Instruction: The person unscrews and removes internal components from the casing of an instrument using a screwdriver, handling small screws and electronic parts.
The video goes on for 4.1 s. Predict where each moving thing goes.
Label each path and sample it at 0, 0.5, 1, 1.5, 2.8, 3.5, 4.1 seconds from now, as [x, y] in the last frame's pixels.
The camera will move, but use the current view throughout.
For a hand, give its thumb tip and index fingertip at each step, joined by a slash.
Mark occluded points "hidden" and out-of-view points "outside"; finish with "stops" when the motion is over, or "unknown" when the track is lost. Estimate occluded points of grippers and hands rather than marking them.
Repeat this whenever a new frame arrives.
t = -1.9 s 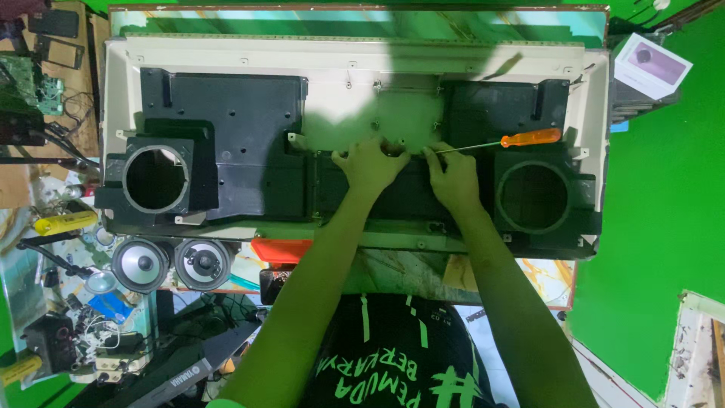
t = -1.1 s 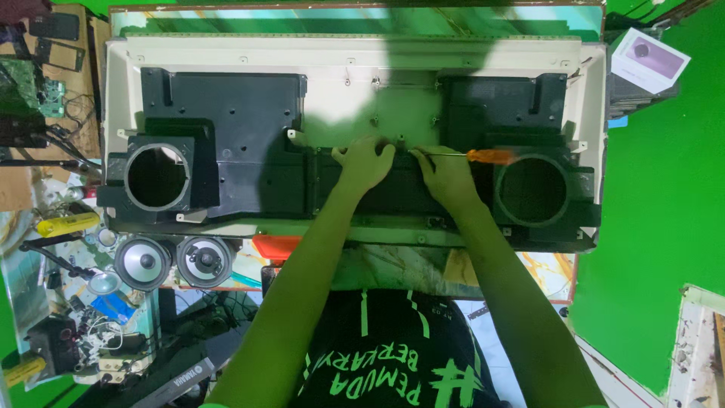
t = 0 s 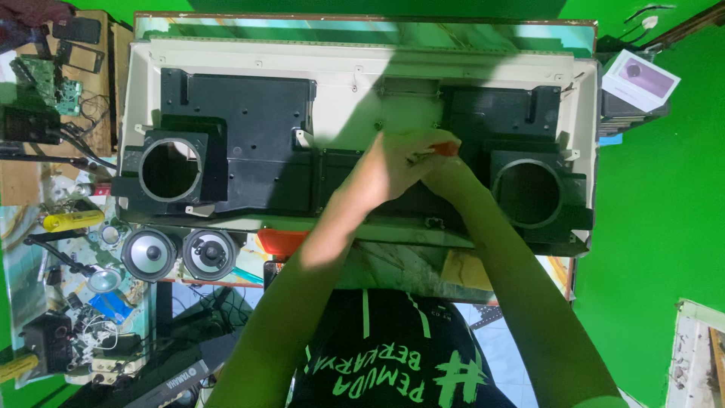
orange-handled screwdriver: [442, 148] [442, 138] [437, 139] [439, 140] [442, 146] [432, 138] [422, 152]
left hand: [443, 161]/[453, 139] [440, 153]/[450, 134] [433, 150]/[440, 138] [433, 147]/[442, 135] [429, 147]/[442, 140] [422, 145]/[434, 138] [413, 148]/[436, 153]
right hand: [414, 165]/[409, 156] [417, 162]/[414, 154] [450, 152]/[440, 123] [436, 144]/[439, 124] [433, 146]/[430, 127] [430, 144]/[428, 122] [418, 161]/[412, 133]

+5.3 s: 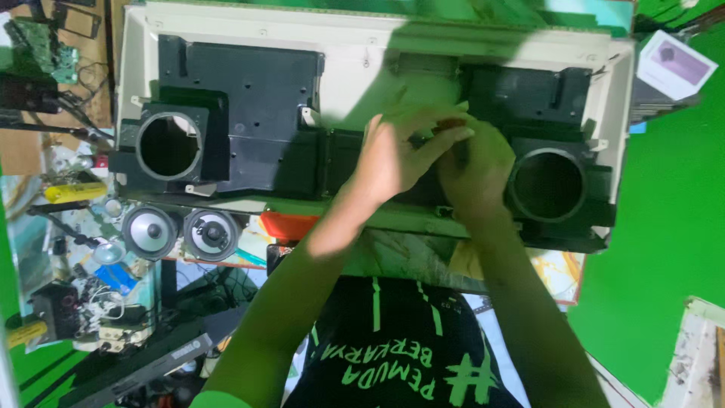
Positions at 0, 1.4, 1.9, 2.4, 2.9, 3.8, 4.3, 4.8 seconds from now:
orange-handled screwdriver: [449, 125] [456, 129] [473, 138] [462, 132] [462, 140] hidden hidden hidden
left hand: [458, 136]/[458, 115] [457, 139]/[473, 114] [475, 149]/[491, 130] [458, 142]/[469, 129] [452, 136]/[460, 124] [434, 136]/[442, 107] [439, 154]/[442, 127] [441, 146]/[448, 132]
right hand: [448, 135]/[449, 123] [452, 135]/[448, 122] [459, 147]/[463, 141] [489, 154]/[487, 119] [476, 151]/[453, 124] [450, 165]/[440, 139] [452, 152]/[437, 129] [462, 150]/[454, 130]

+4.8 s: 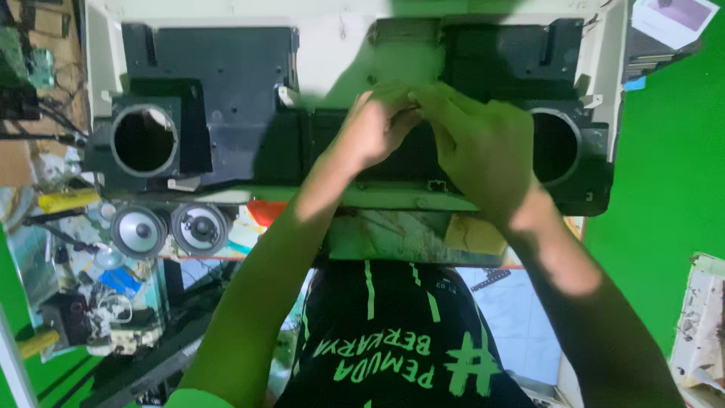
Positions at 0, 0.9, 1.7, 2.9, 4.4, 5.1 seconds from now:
left hand: [420, 115]/[425, 99] [430, 115]/[434, 97] [432, 103]/[441, 91] [424, 101]/[438, 89] [425, 119]/[430, 99] [429, 113]/[440, 95]
right hand: [434, 114]/[422, 91] [428, 111]/[419, 83] [431, 92]/[430, 81] [429, 103]/[425, 79] [433, 111]/[422, 85] [439, 108]/[446, 97]

